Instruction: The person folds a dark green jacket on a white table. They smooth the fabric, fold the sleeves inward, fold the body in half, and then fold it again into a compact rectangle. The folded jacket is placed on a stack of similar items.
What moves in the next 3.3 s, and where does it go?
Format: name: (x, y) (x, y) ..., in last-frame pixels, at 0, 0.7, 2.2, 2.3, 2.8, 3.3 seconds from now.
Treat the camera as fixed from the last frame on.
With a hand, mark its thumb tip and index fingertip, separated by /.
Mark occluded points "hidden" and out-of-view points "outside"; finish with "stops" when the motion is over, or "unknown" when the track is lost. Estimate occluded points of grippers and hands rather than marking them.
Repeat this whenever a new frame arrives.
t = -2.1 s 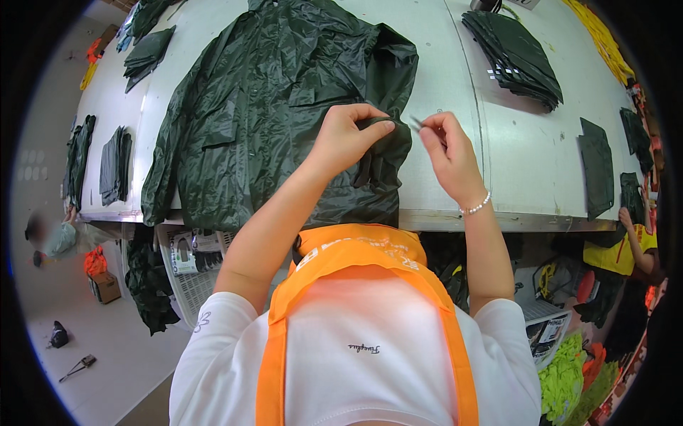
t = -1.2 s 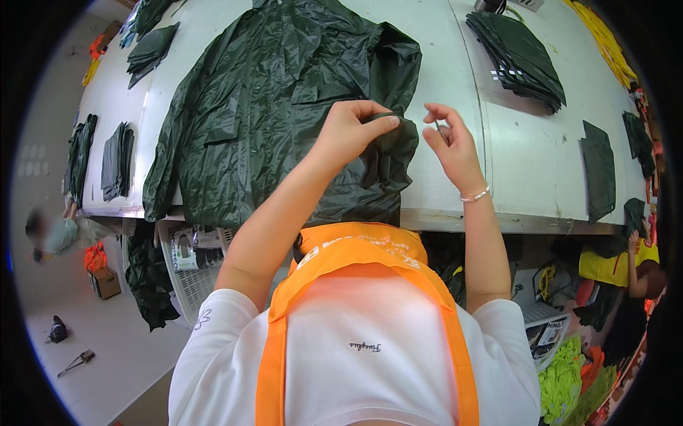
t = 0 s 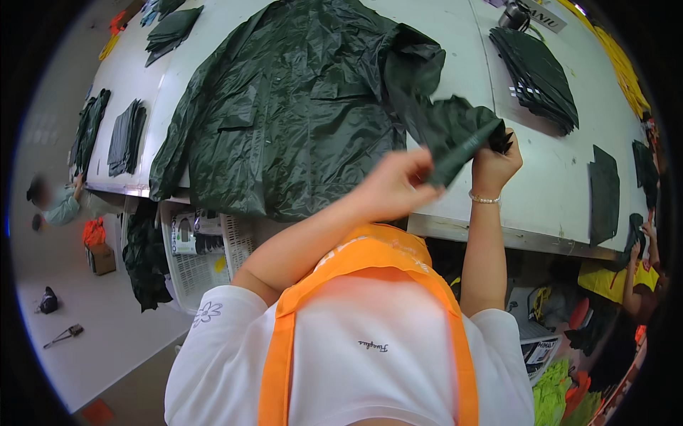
dark green jacket: (299, 112) (311, 108) (295, 110) (292, 97) (284, 83) (272, 100)
small thread snips: (505, 140) (501, 189) hidden hidden hidden (354, 150)
left hand: (428, 176)/(430, 156) (377, 139)/(374, 132) (395, 225)/(397, 204) (329, 197)/(321, 175) (272, 147)/(259, 118) (270, 132)/(263, 109)
right hand: (485, 128)/(491, 138) (490, 173)/(497, 169) (394, 190)/(387, 186) (368, 212)/(365, 202) (375, 160)/(372, 138) (359, 149)/(357, 127)

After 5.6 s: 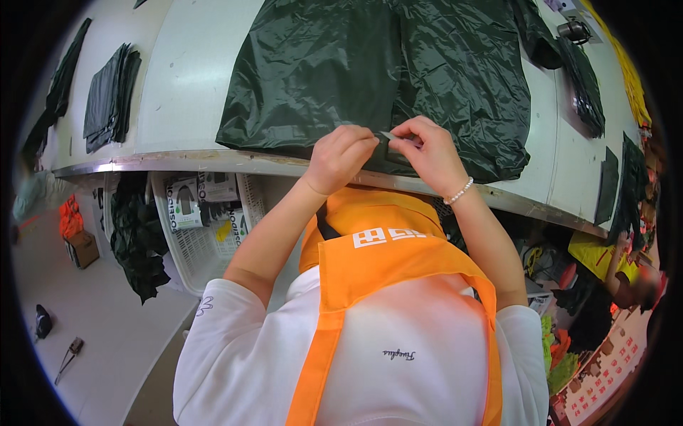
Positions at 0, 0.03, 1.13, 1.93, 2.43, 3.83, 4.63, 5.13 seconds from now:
dark green jacket: (379, 69) (378, 69) (464, 64) (435, 51) (436, 134) (316, 67) (265, 43) (216, 47)
small thread snips: (393, 137) (394, 135) (564, 166) (578, 140) stops
left hand: (369, 144)/(372, 139) (369, 141)/(371, 138) (451, 107)/(450, 75) (492, 76)/(459, 55) (494, 245)/(516, 181) (214, 188)/(205, 181) (166, 105)/(150, 85) (158, 138)/(145, 146)
right hand: (395, 144)/(397, 135) (396, 143)/(398, 133) (558, 172)/(561, 167) (496, 103)/(491, 99) (447, 107)/(444, 95) (283, 3)/outside (383, 28)/(378, 1) (365, 41)/(365, 20)

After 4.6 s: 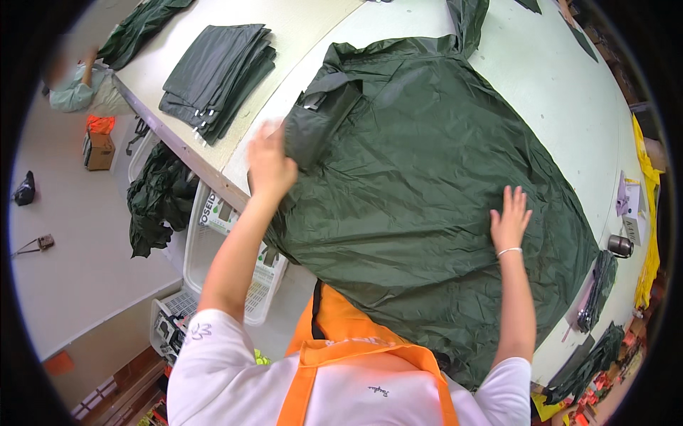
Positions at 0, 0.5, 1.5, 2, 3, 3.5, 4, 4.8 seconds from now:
dark green jacket: (422, 197) (390, 175) (393, 195) (473, 247) (500, 270) (495, 261) (439, 233) (484, 222)
left hand: (282, 156)/(278, 122) (258, 185)/(238, 181) (294, 163)/(286, 136) (346, 209)/(342, 180) (359, 239)/(354, 213) (364, 245)/(358, 218) (239, 206)/(232, 204) (237, 71)/(250, 79)
right hand: (496, 211)/(510, 187) (478, 215)/(489, 195) (467, 196)/(481, 179) (502, 378)/(497, 381) (532, 364)/(524, 371) (525, 354)/(534, 357) (482, 369)/(493, 363) (574, 298)/(583, 288)

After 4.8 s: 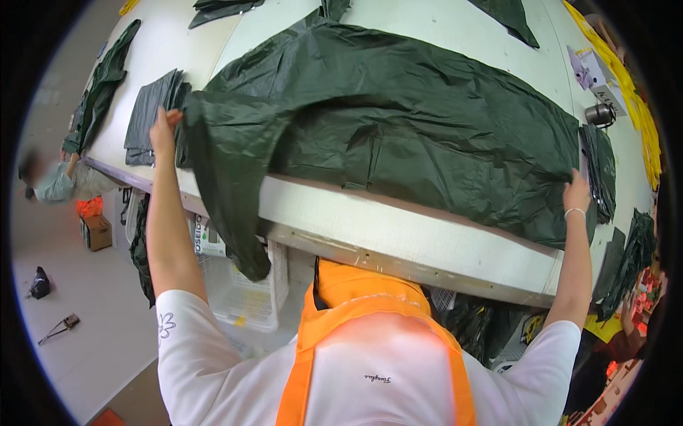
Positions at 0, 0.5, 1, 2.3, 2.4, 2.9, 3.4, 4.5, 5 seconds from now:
dark green jacket: (390, 128) (369, 135) (364, 136) (373, 136) (374, 136) (354, 133) (349, 133) (385, 126) (392, 121)
left hand: (162, 108)/(176, 110) (209, 162)/(194, 156) (206, 151)/(202, 155) (207, 155)/(202, 151) (206, 155)/(201, 151) (214, 151)/(205, 145) (215, 144)/(210, 151) (303, 146)/(314, 120) (302, 138)/(306, 105)
right hand: (569, 184)/(574, 170) (509, 200)/(517, 184) (363, 181)/(379, 188) (407, 178)/(394, 200) (403, 179)/(402, 198) (378, 209)/(398, 161) (281, 255)/(296, 252) (507, 181)/(504, 195) (475, 176)/(481, 149)

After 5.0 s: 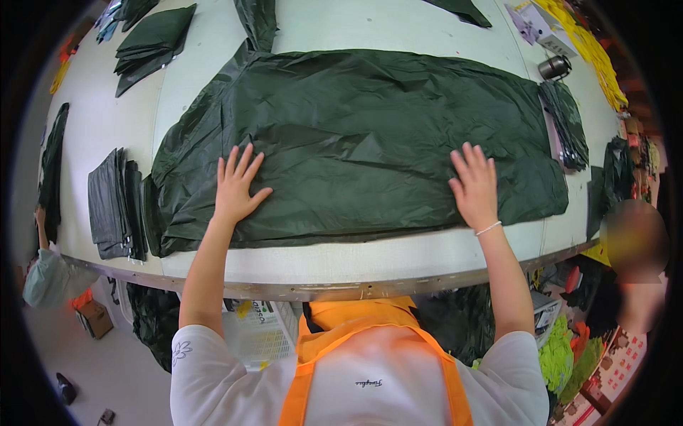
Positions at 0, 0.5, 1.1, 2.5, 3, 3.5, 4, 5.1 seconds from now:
dark green jacket: (357, 149) (356, 143) (423, 157) (417, 189) (411, 189) (412, 192) (395, 191) (430, 187)
left hand: (270, 190)/(262, 155) (242, 83)/(215, 68) (190, 184)/(162, 172) (431, 215)/(428, 182) stops
right hand: (454, 179)/(455, 153) (466, 71)/(450, 55) (550, 178)/(541, 151) (441, 189)/(441, 192) (470, 267)/(475, 276) (447, 204)/(447, 197) (446, 199)/(446, 196) (488, 174)/(486, 175)

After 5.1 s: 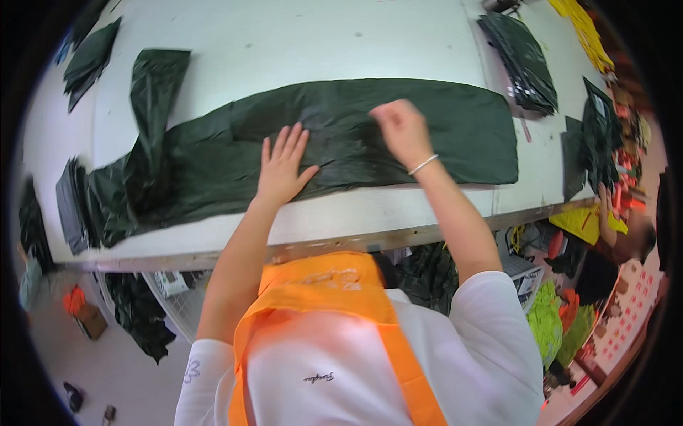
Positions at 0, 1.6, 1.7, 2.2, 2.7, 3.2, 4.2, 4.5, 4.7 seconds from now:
dark green jacket: (315, 138) (282, 149) (283, 148) (286, 147) (291, 145) stops
small thread snips: (526, 129) (325, 169) (324, 169) (329, 173) (328, 174) (330, 170) (329, 166) (328, 170) (334, 170)
left hand: (315, 167)/(305, 131) (315, 156)/(318, 142) (313, 155)/(318, 141) (316, 155)/(324, 148) (316, 154)/(318, 144) (316, 154)/(318, 145) (316, 156)/(321, 143) (316, 155)/(324, 146) (318, 156)/(325, 147)
right hand: (380, 112)/(379, 115) (327, 167)/(334, 164) (324, 169)/(332, 166) (325, 177)/(336, 172) (324, 175)/(333, 172) (326, 173)/(336, 172) (326, 169)/(335, 172) (325, 172)/(335, 171) (332, 179)/(341, 176)

